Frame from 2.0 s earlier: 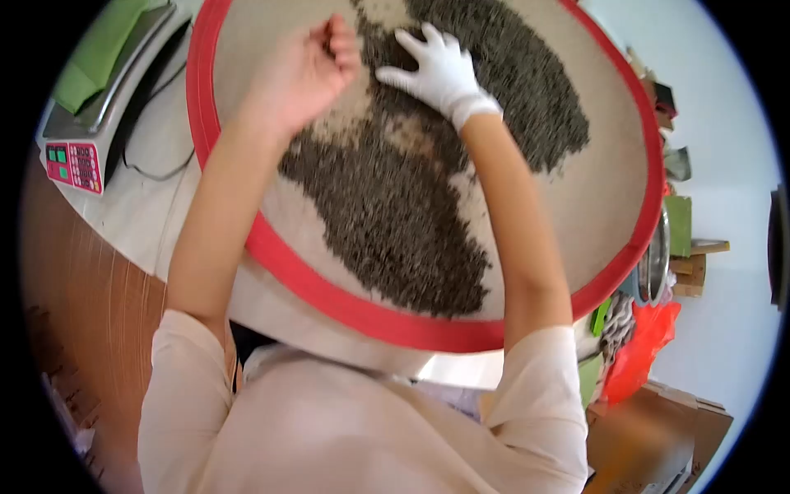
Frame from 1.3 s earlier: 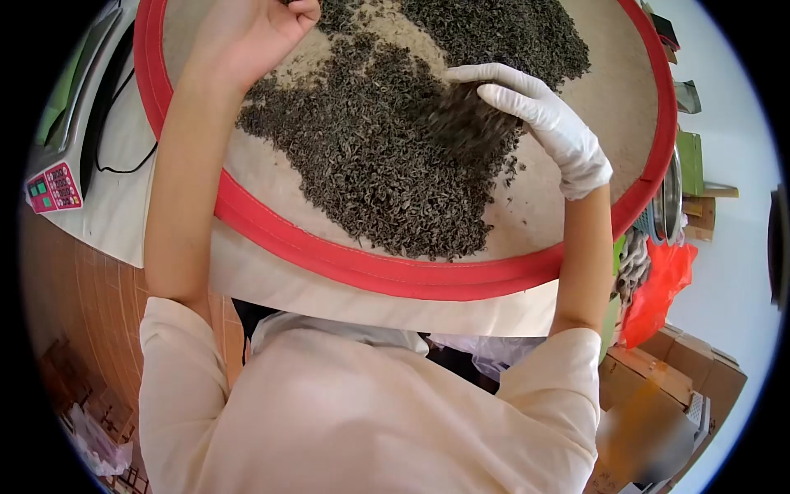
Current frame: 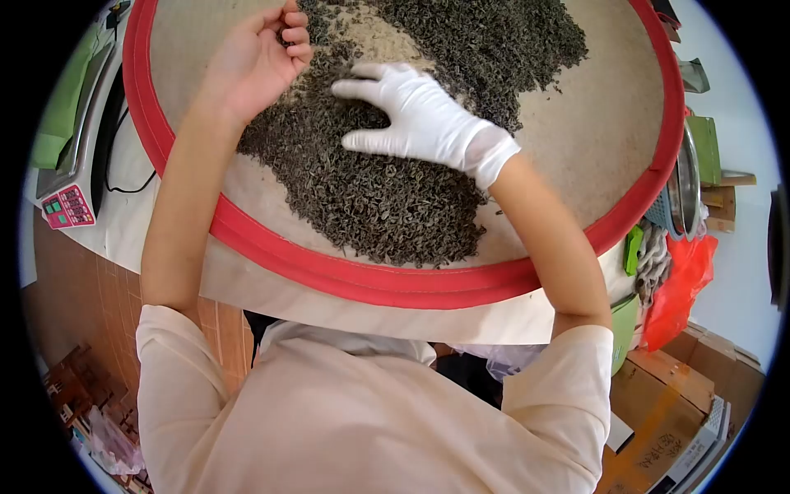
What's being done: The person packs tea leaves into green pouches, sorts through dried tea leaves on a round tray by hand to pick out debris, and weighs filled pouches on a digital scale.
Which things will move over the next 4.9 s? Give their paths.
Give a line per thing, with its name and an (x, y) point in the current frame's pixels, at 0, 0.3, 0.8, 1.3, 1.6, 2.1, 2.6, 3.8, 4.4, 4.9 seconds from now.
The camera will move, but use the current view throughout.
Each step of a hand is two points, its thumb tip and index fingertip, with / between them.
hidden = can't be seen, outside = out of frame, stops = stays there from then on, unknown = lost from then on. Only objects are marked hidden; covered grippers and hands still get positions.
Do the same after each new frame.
pile of dried tea leaves: (377, 179) (373, 181) (383, 178) (379, 184) (371, 189) (369, 188) (374, 186) (386, 194) (392, 180) (385, 181)
left hand: (276, 12)/(285, 13) (270, 4)/(279, 5) (269, 7)/(279, 8) (275, 4)/(283, 5) (271, 3)/(281, 4) (270, 3)/(280, 4) (272, 3)/(283, 3) (385, 72)/(409, 93) (326, 39)/(343, 38) (314, 29)/(330, 27)
right hand: (348, 137)/(343, 83) (408, 141)/(386, 133) (493, 109)/(470, 99) (447, 155)/(438, 124) (390, 141)/(381, 134) (403, 131)/(399, 122) (397, 127)/(399, 118) (422, 91)/(403, 83) (467, 96)/(436, 80) (476, 117)/(473, 131)

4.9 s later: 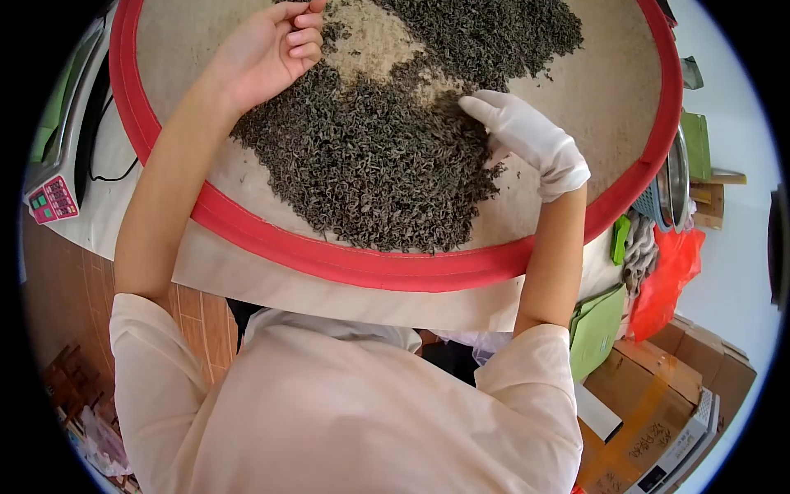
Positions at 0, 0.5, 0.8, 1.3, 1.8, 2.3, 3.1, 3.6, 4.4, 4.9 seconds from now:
pile of dried tea leaves: (370, 163) (367, 160) (367, 164) (362, 163) (347, 183) (352, 168) (352, 168) (365, 162) (342, 159) (348, 160)
left hand: (302, 8)/(319, 7) (299, 5)/(317, 2) (295, 4)/outside (295, 3)/outside (299, 5)/(311, 2) (297, 2)/outside (356, 33)/(390, 49) outside outside outside
right hand: (466, 99)/(462, 114) (493, 84)/(480, 91) (431, 113)/(419, 126) (486, 92)/(468, 93) (331, 111)/(324, 98) (363, 61)/(349, 66) (416, 30)/(393, 24) (469, 160)/(472, 166) (399, 219)/(385, 214) (398, 235)/(387, 228)

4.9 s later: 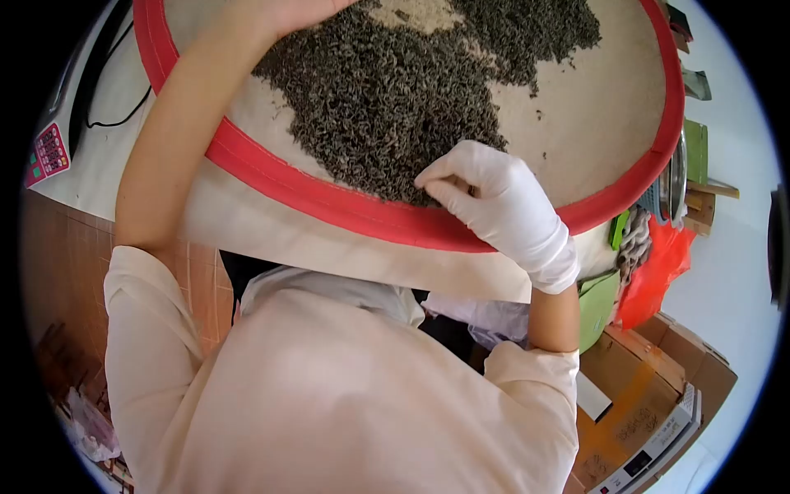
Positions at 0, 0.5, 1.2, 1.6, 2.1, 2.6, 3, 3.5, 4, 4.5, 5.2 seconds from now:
pile of dried tea leaves: (385, 111) (383, 107) (380, 107) (389, 106) (396, 104) (405, 104) (385, 105) (393, 100) (385, 100) (381, 106) (396, 97)
right hand: (441, 188)/(430, 179) (448, 165)/(440, 154) (471, 145)/(462, 141) (444, 153)/(416, 138) (527, 82)/(511, 67) (515, 76)/(493, 45) (515, 129)/(507, 139) (531, 78)/(505, 54) (476, 89)/(464, 65) (439, 53)/(431, 34) (482, 28)/(460, 32)

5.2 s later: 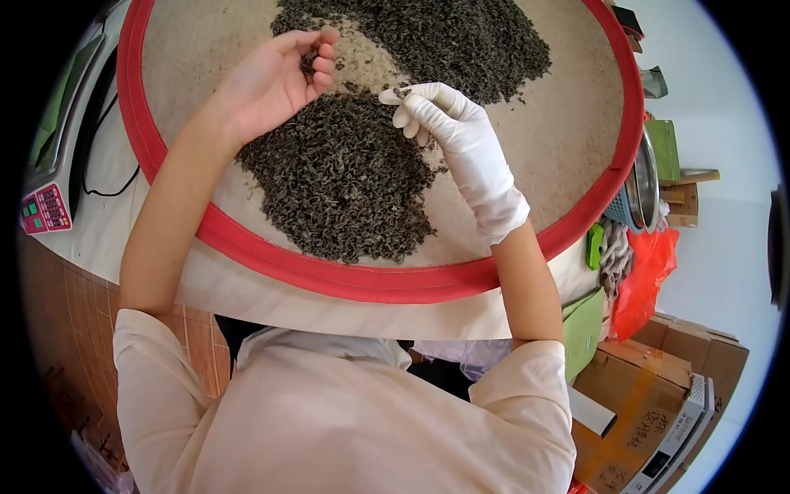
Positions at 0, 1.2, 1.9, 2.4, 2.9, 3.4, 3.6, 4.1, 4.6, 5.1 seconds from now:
pile of dried tea leaves: (343, 175) (344, 180) (350, 164) (350, 164) (350, 164) (350, 164) (350, 164) (350, 164) (350, 164) (327, 159)
left hand: (314, 32)/(331, 35) (318, 40)/(336, 44) (306, 26)/(322, 27) (574, 80)/(572, 81) (717, 184)/(695, 196) (670, 307)/(664, 247) (624, 361)/(636, 262) unknown
right hand: (410, 98)/(393, 104) (404, 147)/(392, 131) (656, 154)/(615, 152) (710, 294)/(707, 264) (706, 272)/(718, 223) (718, 354)/(753, 256) (733, 346)/(734, 188) (542, 172)/(507, 83) (435, 235)/(466, 166) (304, 235)/(277, 137)

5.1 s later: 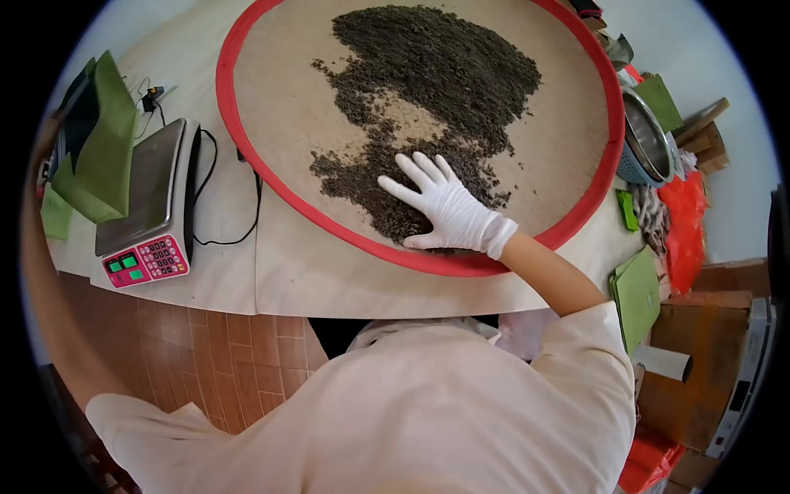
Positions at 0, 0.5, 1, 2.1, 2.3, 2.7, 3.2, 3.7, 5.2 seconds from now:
green tea pouch: (96, 142) (202, 40) (331, 91) (318, 118) (315, 123) (324, 123) (334, 116) (376, 97) (103, 192)
pile of dried tea leaves: (405, 195) (397, 182) (421, 190) (420, 181) (409, 181) (407, 185) (413, 183) (436, 183) (436, 183)
left hand: (67, 126)/(67, 122) (130, 3)/(137, 9) (295, 1)/outside unknown
right hand: (411, 239)/(385, 178) (431, 204)/(416, 160) (476, 151)/(460, 139) unknown

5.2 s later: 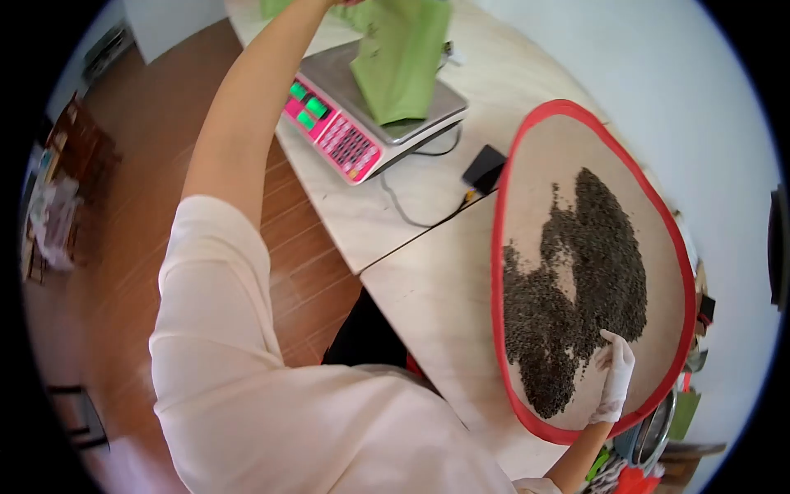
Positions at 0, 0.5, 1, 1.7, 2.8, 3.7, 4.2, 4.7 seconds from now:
green tea pouch: (401, 59) (397, 69) (394, 78) (398, 39) (606, 233) (612, 177) (435, 53) (417, 57)
pile of dried tea leaves: (541, 333) (541, 333) (541, 333) (530, 319) stops

